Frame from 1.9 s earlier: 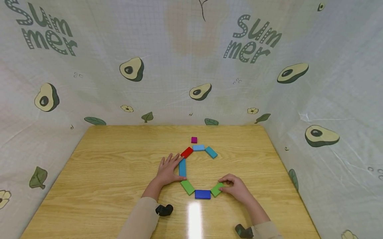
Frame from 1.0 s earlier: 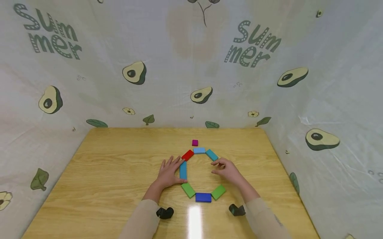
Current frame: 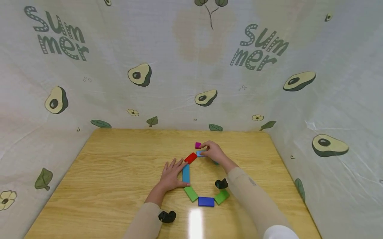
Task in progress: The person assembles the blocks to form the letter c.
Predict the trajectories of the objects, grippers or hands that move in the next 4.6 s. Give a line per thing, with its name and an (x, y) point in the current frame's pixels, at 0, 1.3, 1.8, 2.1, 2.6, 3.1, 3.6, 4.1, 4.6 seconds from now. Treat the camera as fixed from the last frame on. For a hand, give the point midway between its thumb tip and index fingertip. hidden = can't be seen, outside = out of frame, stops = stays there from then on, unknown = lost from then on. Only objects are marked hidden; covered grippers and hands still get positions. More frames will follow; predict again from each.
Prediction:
small magenta square block: (198, 145) (198, 146) (201, 145) (204, 146) (206, 156) (211, 164) (219, 171) (226, 175) (230, 182)
right hand: (201, 152) (197, 148) (199, 147) (202, 148) (204, 157) (209, 166) (217, 173) (225, 177) (229, 184)

